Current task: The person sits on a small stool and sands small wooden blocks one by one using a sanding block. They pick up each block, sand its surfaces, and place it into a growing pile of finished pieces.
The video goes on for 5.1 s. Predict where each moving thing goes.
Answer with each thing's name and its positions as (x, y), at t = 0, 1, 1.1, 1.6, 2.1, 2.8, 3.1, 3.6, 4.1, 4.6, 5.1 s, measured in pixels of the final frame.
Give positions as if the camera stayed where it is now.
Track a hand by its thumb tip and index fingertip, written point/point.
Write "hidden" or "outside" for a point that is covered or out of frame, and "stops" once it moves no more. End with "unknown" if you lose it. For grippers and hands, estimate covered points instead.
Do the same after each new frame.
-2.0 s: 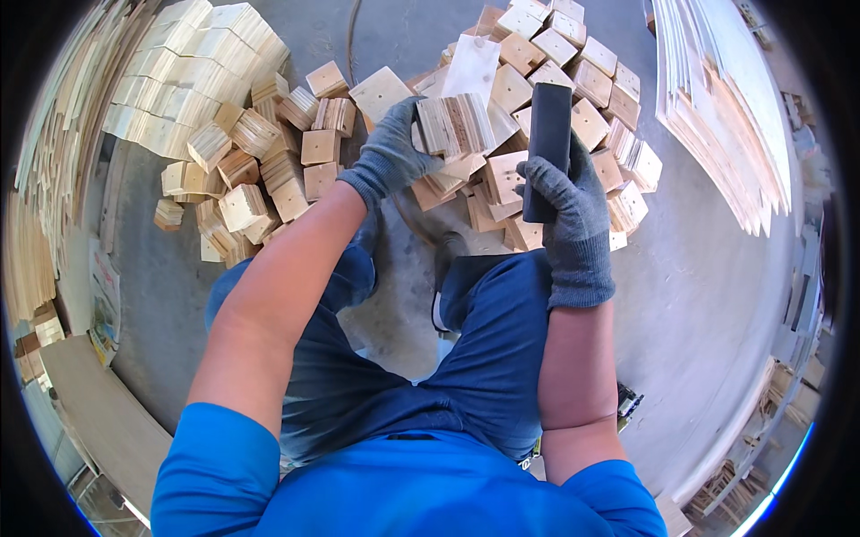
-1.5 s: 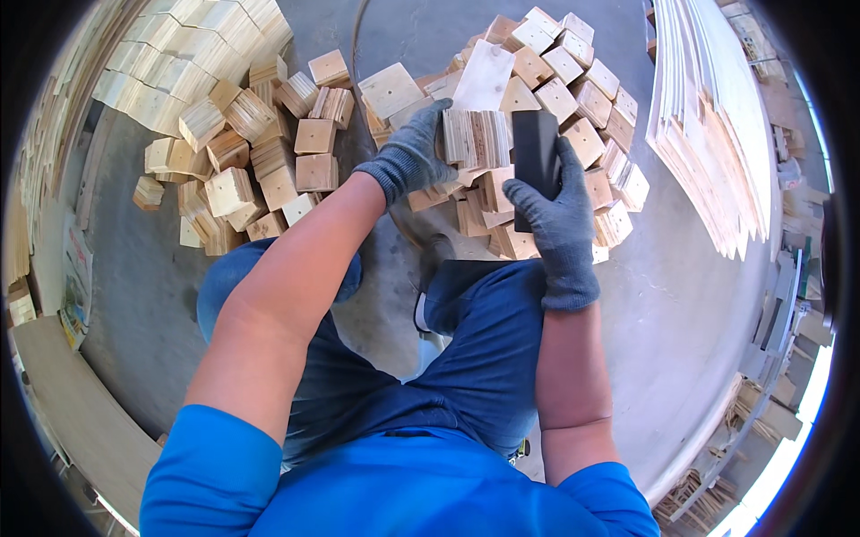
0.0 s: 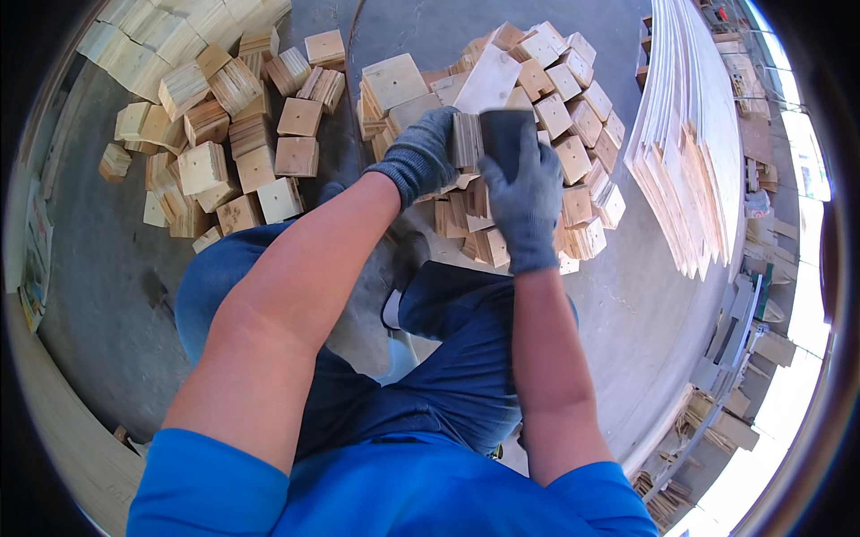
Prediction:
black sandpaper sanding pad: (508, 148) (492, 104) (482, 144) (491, 93) (491, 172) (505, 129) (508, 141) stops
left hand: (462, 167)/(462, 126) (466, 170)/(463, 125) (461, 164)/(461, 121) (464, 166)/(463, 124) (465, 164)/(464, 120) (463, 169)/(455, 107) (437, 163)/(457, 108) (437, 308)/(437, 293) (444, 300)/(446, 290) (442, 303)/(446, 291) (438, 306)/(442, 292)
right hand: (484, 162)/(532, 124) (470, 121)/(506, 84) (461, 167)/(498, 124) (472, 109)/(507, 75) (469, 194)/(510, 154) (478, 152)/(528, 109) (537, 172)/(588, 141) (472, 278)/(474, 217) (463, 284)/(454, 220) (468, 279)/(450, 222) (475, 274)/(456, 234)

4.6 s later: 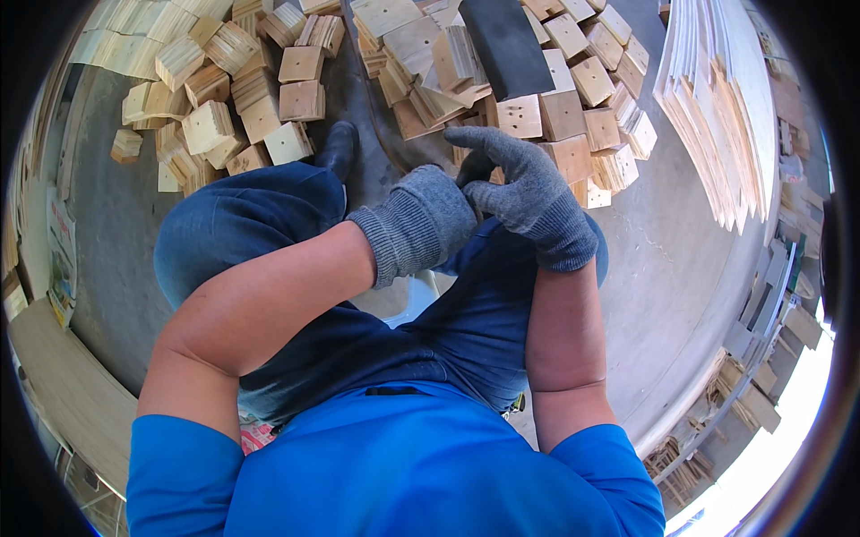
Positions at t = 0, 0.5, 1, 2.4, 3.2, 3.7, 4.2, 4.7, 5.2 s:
black sandpaper sanding pad: (505, 46) (505, 46) (505, 46) (487, 81) (570, 93) (575, 86) (545, 76) (518, 81) (494, 22)
layered plywood block: (458, 58) (458, 58) (458, 58) (475, 48) (485, 63) (495, 44) (470, 63) (462, 62) (463, 61)
left hand: (454, 229)/(459, 216) (449, 232)/(454, 218) (443, 216)/(445, 196) (469, 87)/(454, 44) (470, 96)/(453, 37) (461, 68)/(469, 10) (436, 113)/(456, 55) (465, 106)/(425, 27) (471, 98)/(447, 42)
right hand: (474, 194)/(448, 133) (481, 188)/(455, 144) (485, 160)/(485, 122) (481, 123)/(513, 67) (552, 105)/(590, 86) (557, 101)/(590, 83) (533, 96)/(564, 72) (503, 117)/(538, 70) (490, 52)/(510, 13)

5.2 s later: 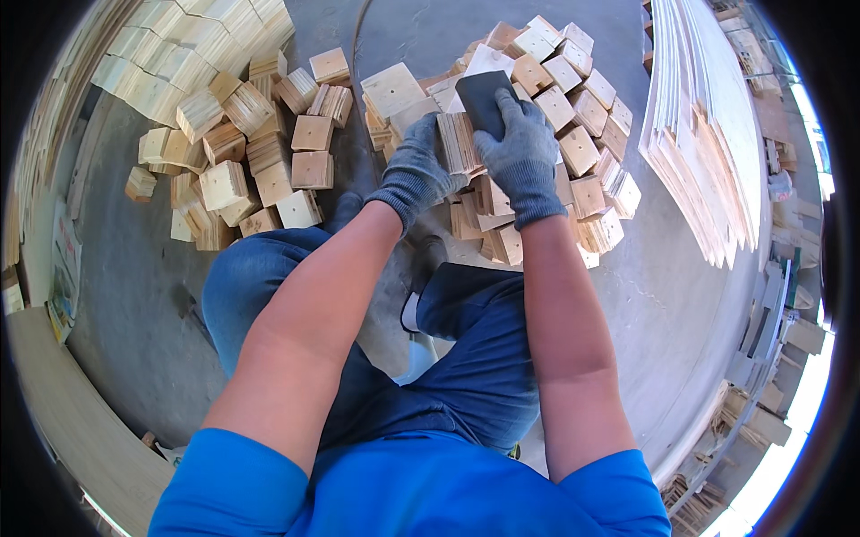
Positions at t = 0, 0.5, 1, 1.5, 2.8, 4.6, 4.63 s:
black sandpaper sanding pad: (489, 107) (472, 185) (477, 133) (483, 113) (491, 193) (557, 152) (558, 153)
layered plywood block: (461, 142) (473, 139) (454, 150) (461, 146) (476, 139) stops
left hand: (468, 178)/(446, 124) (464, 172)/(443, 121) (465, 180)/(441, 123) (468, 176)/(443, 118) (466, 174)/(442, 122) (459, 174)/(458, 102) (460, 172)/(458, 100)
right hand: (485, 137)/(503, 97) (464, 221)/(485, 171) (467, 163)/(489, 116) (474, 140)/(496, 97) (482, 228)/(506, 179) (544, 174)/(575, 155) (544, 173)/(575, 155)

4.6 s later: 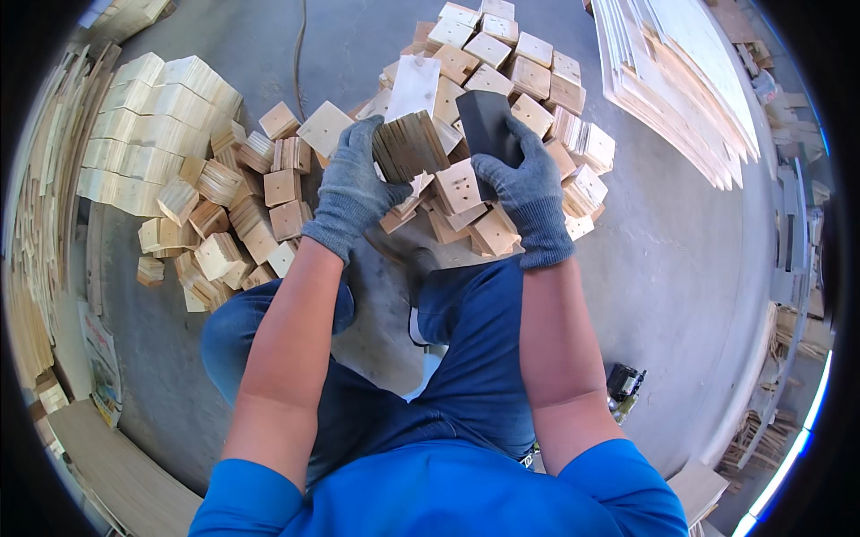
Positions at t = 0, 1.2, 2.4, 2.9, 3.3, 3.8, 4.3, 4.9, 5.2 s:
black sandpaper sanding pad: (488, 132) (485, 132) (418, 99) (416, 160) (409, 126) (408, 112) (423, 187) (438, 128) (442, 186)
left hand: (402, 184)/(376, 119) (400, 205)/(397, 160) (414, 181)/(388, 137) (417, 176)/(391, 136) (414, 177)/(385, 135) (418, 178)/(387, 135) (408, 172)/(388, 136) (416, 182)/(391, 139) (413, 176)/(391, 136)
right hand: (477, 158)/(510, 127) (474, 160)/(507, 126) (418, 128)/(430, 84) (422, 194)/(427, 141) (409, 159)/(416, 108) (409, 143)/(417, 96) (424, 221)/(433, 168) (434, 156)/(448, 110) (446, 225)/(460, 169)

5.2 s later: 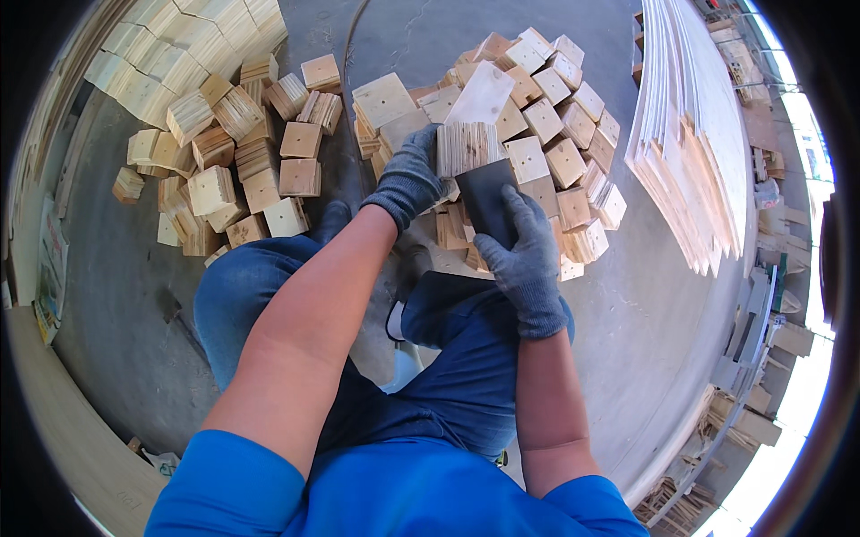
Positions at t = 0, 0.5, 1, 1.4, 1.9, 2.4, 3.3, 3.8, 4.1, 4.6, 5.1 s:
black sandpaper sanding pad: (490, 200) (505, 183) (470, 164) (434, 139) (386, 74) (362, 74) (353, 110) (338, 125) (351, 129) (364, 134) (412, 138)
layered plywood block: (466, 149) (447, 146) (452, 145) (457, 145) (464, 144) (548, 165) (548, 338) (583, 242) (584, 243) (579, 246) hidden
left hand: (450, 177)/(443, 131) (432, 173)/(423, 114) (415, 170)/(413, 124) (401, 117)/(412, 107) (347, 70)/(359, 44) (326, 68)/(333, 45) (327, 85)/(332, 79) (317, 97)/(325, 95) (328, 99)/(330, 99) (347, 108)/(344, 97) (381, 124)/(389, 105)
right hand: (483, 237)/(511, 190) (486, 216)/(523, 176) (446, 218)/(497, 155) (433, 198)/(507, 139) (446, 147)/(512, 106) (557, 170)/(581, 154) (564, 343)/(555, 339) (588, 257)/(580, 260) (573, 256)/(574, 257) (574, 262)/(575, 257) (600, 270)/(601, 265)

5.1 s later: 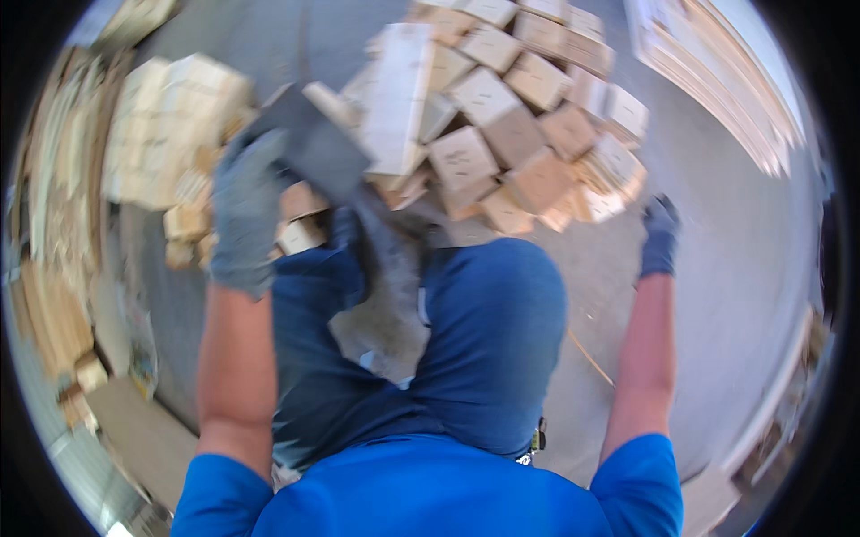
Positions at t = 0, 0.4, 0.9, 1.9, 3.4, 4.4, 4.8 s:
black sandpaper sanding pad: (312, 145) (333, 136) (325, 117) (339, 100) (462, 77) (444, 83) (448, 74)
layered plywood block: hidden hidden (212, 318) (212, 318) (280, 290) (258, 294) (240, 176)
left hand: (271, 152)/(277, 130) (312, 120)/(319, 108) (301, 115)/(313, 103) (303, 97)/(317, 87) (293, 295)/(261, 298) (257, 304)/(242, 307) (240, 204)/(208, 166)
right hand: (650, 198)/(651, 191) (621, 148)/(634, 122) (331, 177)/(362, 74) (349, 157)/(373, 58) (465, 96)/(472, 80) (433, 102)/(448, 80) (427, 92)/(451, 74)

